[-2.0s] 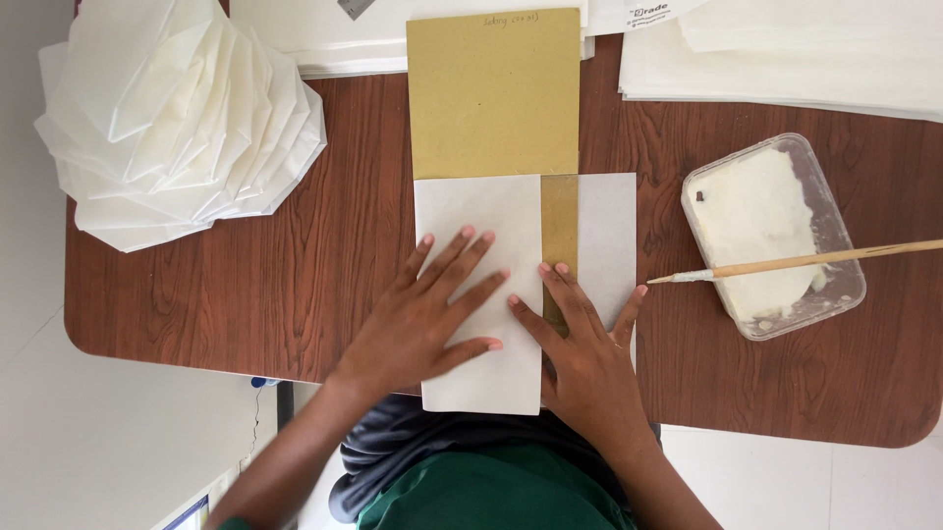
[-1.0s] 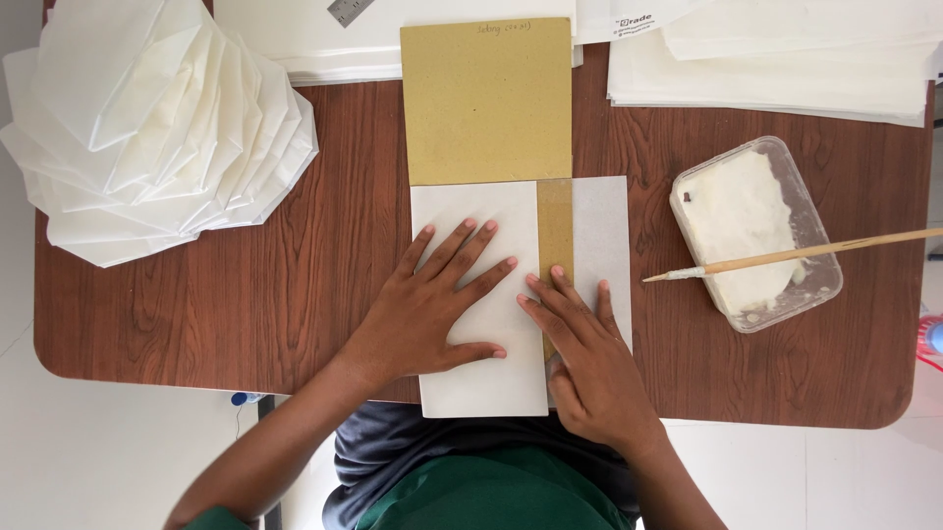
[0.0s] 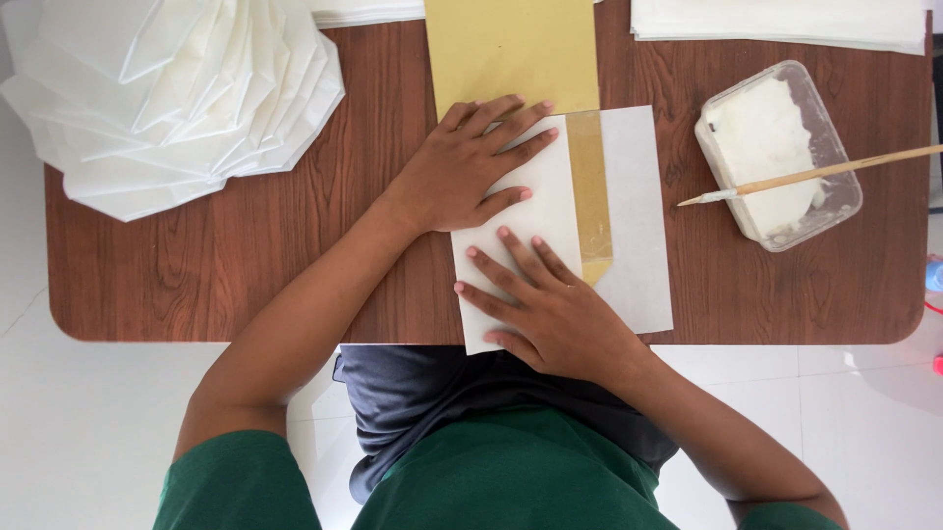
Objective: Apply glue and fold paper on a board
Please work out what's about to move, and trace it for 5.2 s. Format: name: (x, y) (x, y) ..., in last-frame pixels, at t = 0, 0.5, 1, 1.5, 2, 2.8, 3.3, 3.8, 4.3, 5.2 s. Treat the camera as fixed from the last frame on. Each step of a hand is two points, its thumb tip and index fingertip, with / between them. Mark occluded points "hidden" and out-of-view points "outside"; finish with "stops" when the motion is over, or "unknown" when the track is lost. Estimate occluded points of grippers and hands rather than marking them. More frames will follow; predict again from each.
long wooden glue brush: (818, 172) (818, 172) (818, 172) (812, 165) outside outside outside outside outside (816, 17)
left hand: (531, 191)/(554, 134) (536, 193)/(558, 123) (526, 195)/(549, 128) (525, 203)/(551, 136) (534, 194)/(556, 137) (517, 199)/(527, 140) (517, 194)/(526, 138) (524, 191)/(535, 135) (534, 184)/(550, 133) (545, 201)/(547, 145)
right hand: (484, 335)/(458, 288) (498, 442)/(472, 372) outside/(885, 227) (866, 132)/(851, 164) outside outside outside outside outside (833, 9)/(850, 18)

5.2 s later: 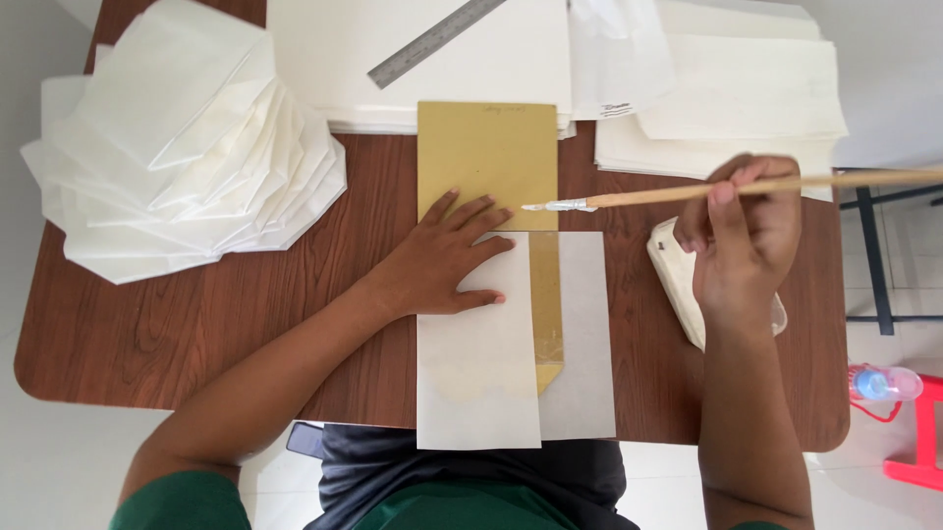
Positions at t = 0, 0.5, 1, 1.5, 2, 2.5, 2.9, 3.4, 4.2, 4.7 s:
long wooden glue brush: (707, 190) (675, 267) (629, 308) (658, 243) (627, 314) (615, 298) (626, 289) (645, 243) (633, 294) (640, 283)
left hand: (502, 296)/(507, 247) (492, 280)/(511, 233) (509, 330)/(508, 228) (507, 344)/(507, 227) stops
right hand: (721, 184)/(735, 190) (682, 266)/(646, 252) (605, 309)/(589, 289) (632, 250)/(604, 255) (603, 313)/(595, 283) (585, 287)/(573, 269) (594, 278)/(581, 269) (618, 244)/(598, 253) (593, 289)/(574, 286) (595, 287)/(579, 293)

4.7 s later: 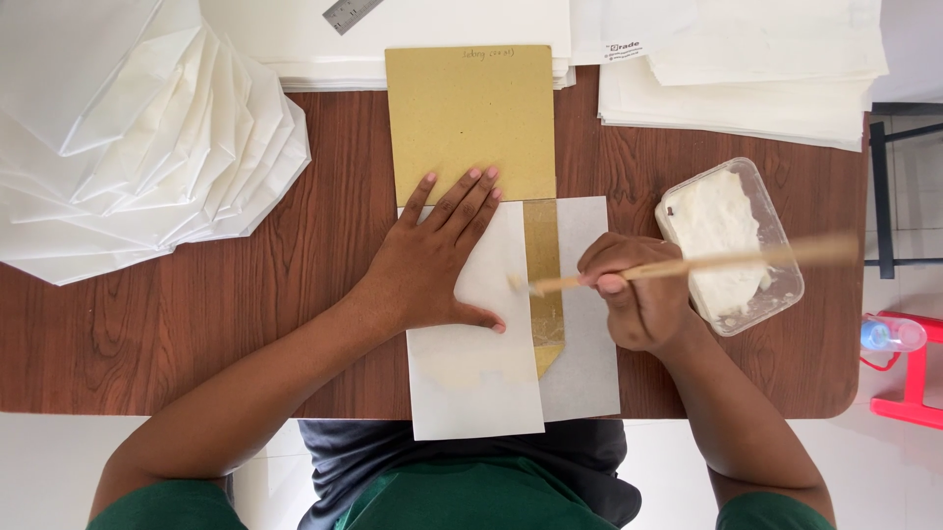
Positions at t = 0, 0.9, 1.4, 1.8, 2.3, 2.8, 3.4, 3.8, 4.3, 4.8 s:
long wooden glue brush: (656, 269) (771, 259) (939, 233) outside (923, 218) (904, 221) (770, 254) (661, 371) (655, 277) (651, 337)
left hand: (508, 333)/(499, 194) (505, 330)/(505, 194) (495, 326)/(501, 192) (490, 327)/(487, 205) (492, 326)/(486, 204) (493, 330)/(486, 207) (501, 361)/(488, 208) stops
right hand: (605, 276)/(585, 278) (735, 266)/(685, 249) (936, 217)/(886, 227) (924, 229)/(920, 240) (910, 214)/(896, 229) (908, 210)/(876, 218) (807, 261)/(762, 256) (630, 375)/(616, 347) (643, 278)/(621, 279) (612, 332)/(599, 317)

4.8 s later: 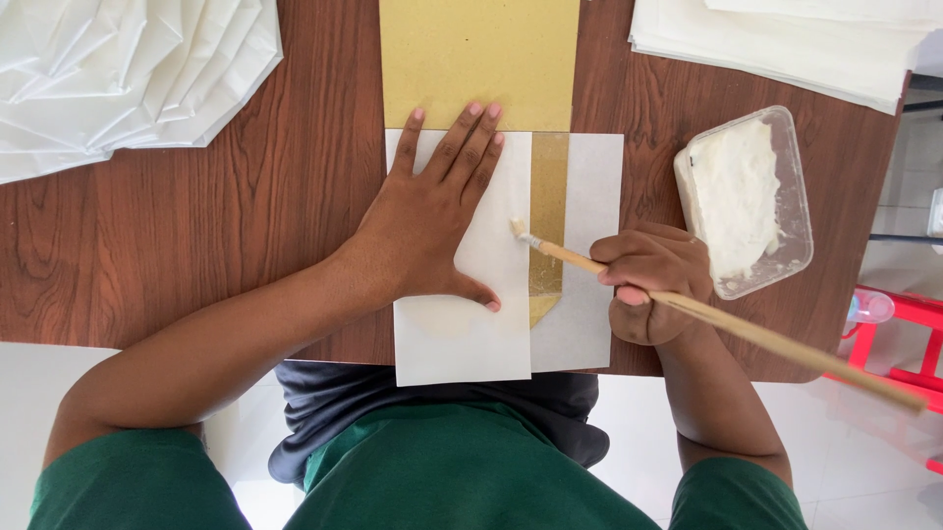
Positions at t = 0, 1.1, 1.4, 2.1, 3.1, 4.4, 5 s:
long wooden glue brush: (670, 297) (690, 227) (647, 300) (660, 254) (701, 281) outside outside
left hand: (499, 313)/(502, 132) (500, 315)/(503, 134) (501, 316)/(504, 135) (501, 314)/(503, 136) (501, 313)/(505, 132) (481, 260)/(498, 139) (465, 208)/(480, 137)
right hand: (630, 290)/(612, 272) (652, 229)/(627, 224) (620, 291)/(612, 272) (632, 248)/(612, 236) (639, 291)/(611, 294) outside outside

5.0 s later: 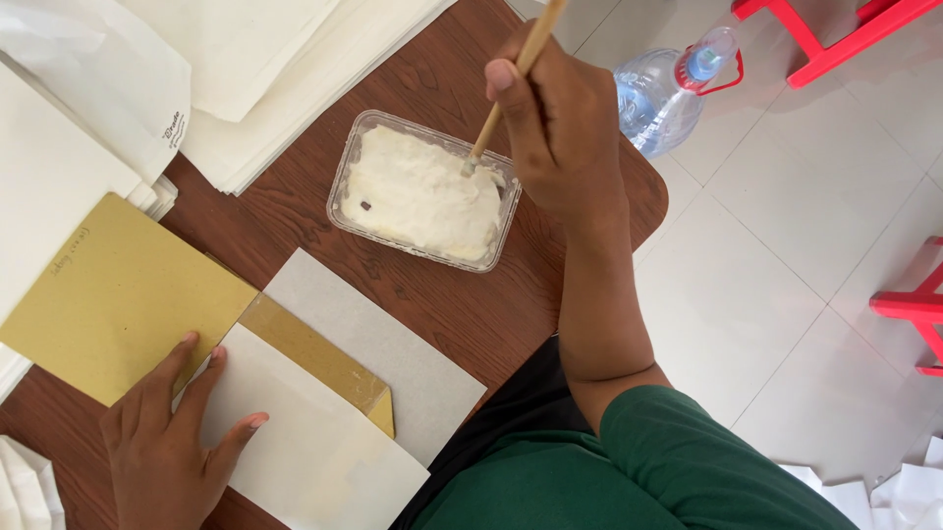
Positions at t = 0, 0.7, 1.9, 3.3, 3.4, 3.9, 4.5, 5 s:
long wooden glue brush: (516, 74) (421, 184) (423, 431) (405, 417) (405, 426) (429, 429) (430, 427) (344, 383)
left hand: (261, 409)/(218, 357) (355, 440)/(202, 354) (365, 446)/(212, 350) stops
right hand: (500, 66)/(500, 96) (435, 127)/(437, 135) (382, 460)/(391, 419) (371, 461)/(398, 424) (382, 452)/(396, 424) (406, 446)/(414, 414) (399, 460)/(407, 430) (308, 421)/(329, 393)

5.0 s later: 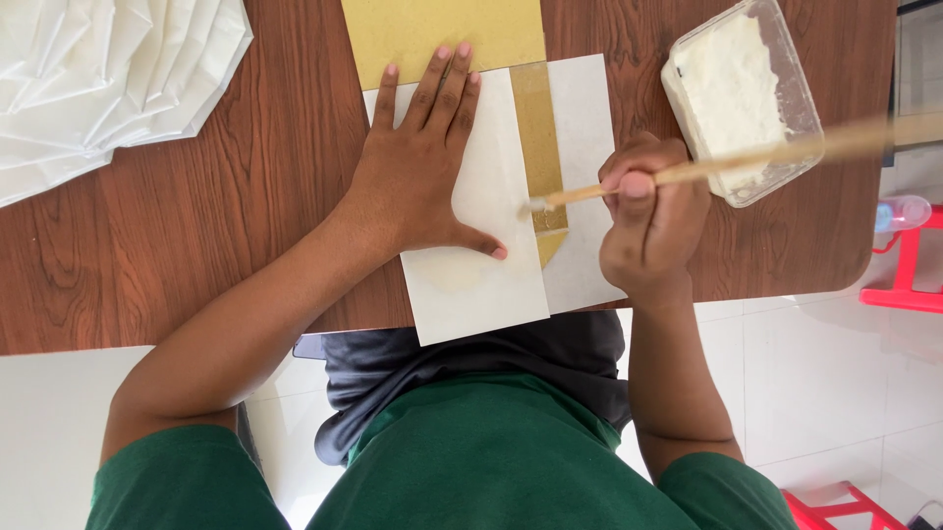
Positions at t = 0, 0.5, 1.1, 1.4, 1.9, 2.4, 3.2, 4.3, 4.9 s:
long wooden glue brush: (685, 172) (706, 290) (669, 290) (648, 253) (714, 280) (691, 275) (803, 185) (814, 118) (814, 118)
left hand: (507, 261)/(477, 71) (507, 260)/(476, 71) (508, 260)/(475, 71) (509, 261)/(476, 71) (507, 259)/(479, 71) (505, 260)/(475, 70) (507, 252)/(475, 70) (464, 118)/(470, 67) (467, 114)/(475, 79)
right hand: (636, 176)/(611, 179) (683, 288)/(648, 279) (621, 288)/(594, 283) (604, 267)/(584, 276) (714, 288)/(681, 286) (679, 276)/(640, 271) (897, 146)/(880, 104) (616, 258)/(621, 234) (567, 256)/(600, 222)

